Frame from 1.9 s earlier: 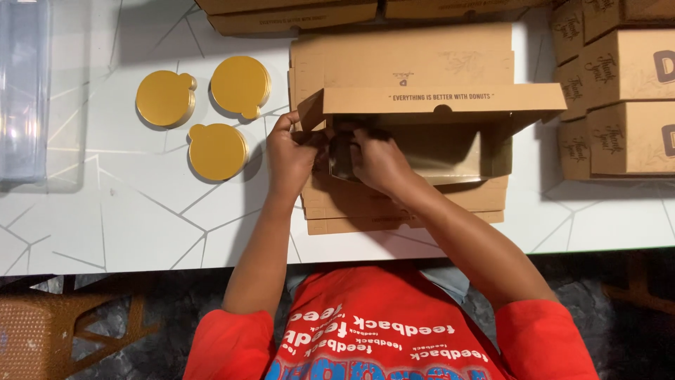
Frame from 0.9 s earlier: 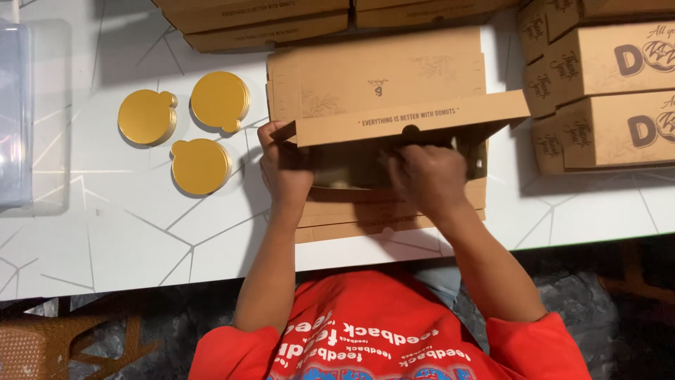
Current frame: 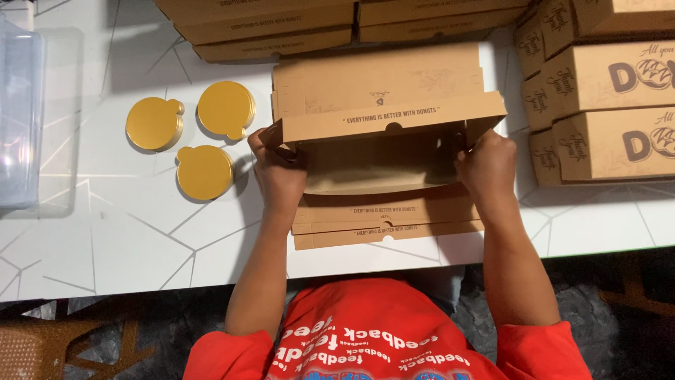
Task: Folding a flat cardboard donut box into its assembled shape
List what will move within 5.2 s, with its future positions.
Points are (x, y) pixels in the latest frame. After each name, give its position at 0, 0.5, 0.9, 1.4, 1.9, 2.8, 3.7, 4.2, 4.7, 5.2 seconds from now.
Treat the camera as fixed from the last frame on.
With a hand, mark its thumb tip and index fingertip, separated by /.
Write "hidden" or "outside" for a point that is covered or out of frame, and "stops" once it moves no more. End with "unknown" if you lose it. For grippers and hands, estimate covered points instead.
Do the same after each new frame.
partly folded brown cardboard donut box: (388, 144) (388, 146) (388, 147) (382, 144) (378, 149) (373, 147) (370, 144) (370, 151) stops
left hand: (300, 145)/(270, 132) (291, 155)/(278, 122) (294, 174)/(284, 129) (290, 172)/(282, 129) (340, 149)/(334, 122) (451, 110)/(470, 106) (448, 104)/(486, 99) (484, 152)/(458, 148) (476, 137)/(443, 161) (466, 138)/(464, 136)
right hand: (470, 155)/(472, 148) (477, 160)/(471, 150) (473, 157)/(472, 150) (467, 151)/(461, 138) (464, 143)/(468, 95) (482, 126)/(460, 129) (481, 118)/(462, 119) (466, 127)/(473, 101) (476, 139)/(474, 111) (483, 127)/(477, 121)

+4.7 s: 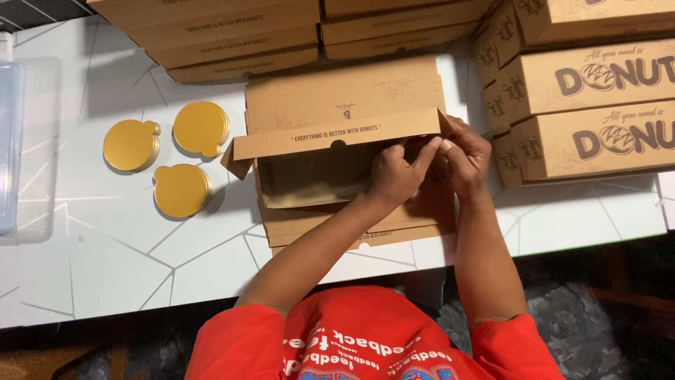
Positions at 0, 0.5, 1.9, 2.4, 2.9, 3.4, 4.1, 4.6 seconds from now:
partly folded brown cardboard donut box: (340, 158) (340, 161) (338, 161) (333, 153) (331, 154) (332, 149) (331, 142) (331, 144)
left hand: (440, 141)/(414, 165) (431, 142)/(430, 141) (423, 153)/(429, 153) (420, 151)/(425, 151) (418, 158)/(419, 154) (416, 159)/(415, 160) (402, 159)/(409, 163) (400, 161)/(406, 164)
right hand: (442, 143)/(438, 117) (447, 131)/(441, 125) (437, 141)/(439, 139) (434, 138)/(439, 138) (430, 143)/(434, 142) (430, 145)/(437, 141) (435, 148)/(434, 145) (431, 148)/(432, 146)

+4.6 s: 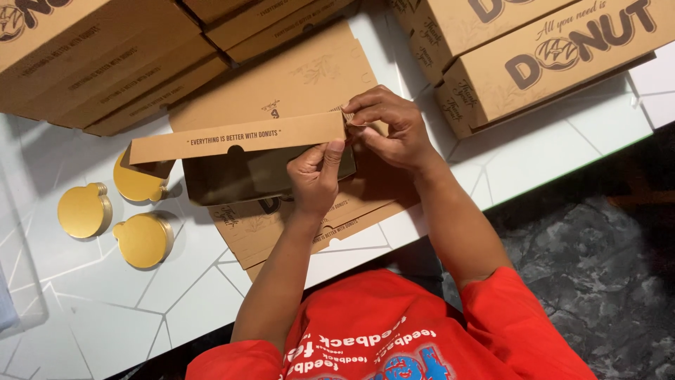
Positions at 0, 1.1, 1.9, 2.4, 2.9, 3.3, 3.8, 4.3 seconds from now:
partly folded brown cardboard donut box: (251, 155) (249, 158) (250, 166) (250, 166) (251, 169) (248, 169) (251, 173) (252, 180)
left hand: (336, 146)/(345, 147) (343, 138)/(337, 152) (327, 135)/(337, 137) (349, 143)/(343, 151) (343, 147)/(338, 152) (340, 147)/(338, 151) (346, 144)/(342, 155) (327, 138)/(323, 127)
right hand: (352, 128)/(352, 126) (348, 129)/(349, 125) (350, 133)/(346, 129) (351, 128)/(349, 125) (348, 135)/(346, 132) (352, 138)/(347, 132) (351, 132)/(344, 130) (347, 135)/(340, 133)

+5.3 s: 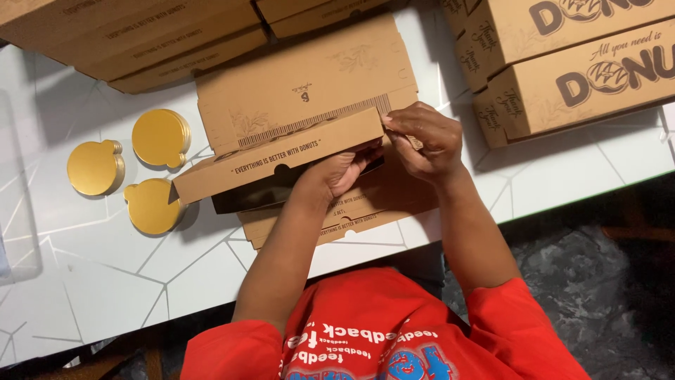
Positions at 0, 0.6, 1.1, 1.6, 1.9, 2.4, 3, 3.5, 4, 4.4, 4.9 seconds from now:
partly folded brown cardboard donut box: (283, 163) (280, 166) (282, 159) (280, 157) (289, 162) (288, 165) (298, 166) (294, 166) (297, 166) (316, 167) (311, 165)
left hand: (370, 135)/(374, 122) (357, 130)/(351, 122) (368, 128)/(356, 117) (369, 118)/(361, 117) (360, 117)/(352, 123) (359, 127)/(352, 135) (373, 136)/(362, 137) (369, 132)/(365, 143) (389, 138)/(378, 130) (308, 159)/(320, 126) (282, 149)/(302, 93)
right hand: (389, 130)/(385, 127) (380, 131)/(378, 127) (372, 137)/(378, 111) (372, 129)/(374, 89) (383, 127)/(378, 94) (381, 129)/(376, 102) (393, 115)/(382, 113) (392, 125)/(382, 116) (391, 122)/(388, 110) (403, 112)/(402, 97) (391, 84)/(398, 64)

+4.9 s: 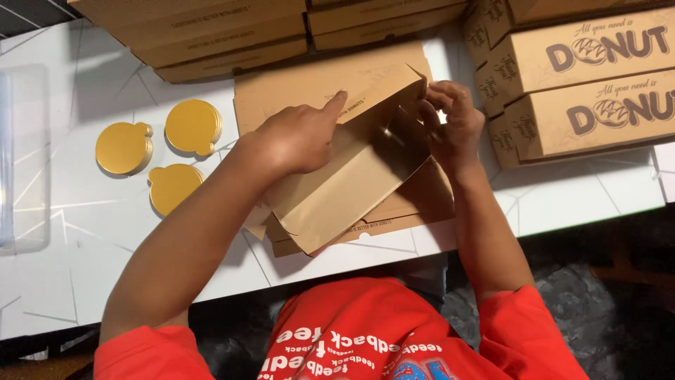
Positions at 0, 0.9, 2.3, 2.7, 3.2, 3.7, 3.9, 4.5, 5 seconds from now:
partly folded brown cardboard donut box: (340, 165) (335, 175) (344, 174) (344, 175) (339, 174) (342, 175) (343, 175) stops
left hand: (317, 146)/(340, 98) (390, 92)/(379, 93) (409, 85)/(414, 92) (408, 86)/(407, 94) (399, 82)/(403, 87) (396, 122)/(404, 97) (402, 110)/(412, 99) (402, 109)/(410, 100) (401, 104)/(410, 98)
right hand: (421, 100)/(431, 82) (417, 105)/(407, 99) (422, 102)/(423, 103) (424, 105)/(424, 108) (415, 104)/(417, 104) (417, 111)/(419, 111) (422, 113)/(421, 113) (413, 114)/(415, 115) (423, 119)/(419, 119)

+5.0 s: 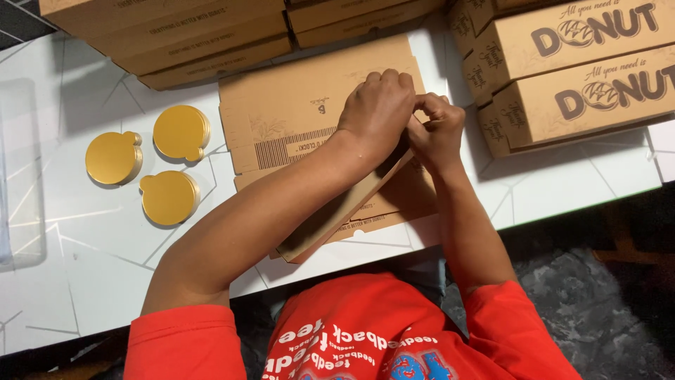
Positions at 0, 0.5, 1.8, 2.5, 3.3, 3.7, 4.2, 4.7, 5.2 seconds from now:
partly folded brown cardboard donut box: (337, 176) (338, 173) (341, 167) (339, 167) (332, 144) (338, 144) (346, 144) (346, 147) (351, 138)
left hand: (388, 98)/(397, 92) (365, 151)/(363, 91) (387, 144)/(393, 82) (381, 141)/(393, 82) (346, 123)/(355, 92) (275, 174)/(280, 111) (259, 175)/(236, 141) (244, 182)/(242, 170) (275, 210)/(277, 203)
right hand: (411, 112)/(406, 113) (407, 111)/(406, 101) (429, 103)/(427, 112) (423, 103)/(419, 97) (424, 102)/(420, 93) (442, 104)/(437, 98) (435, 93)/(451, 70) (349, 171)/(360, 170) (345, 137)/(354, 148)

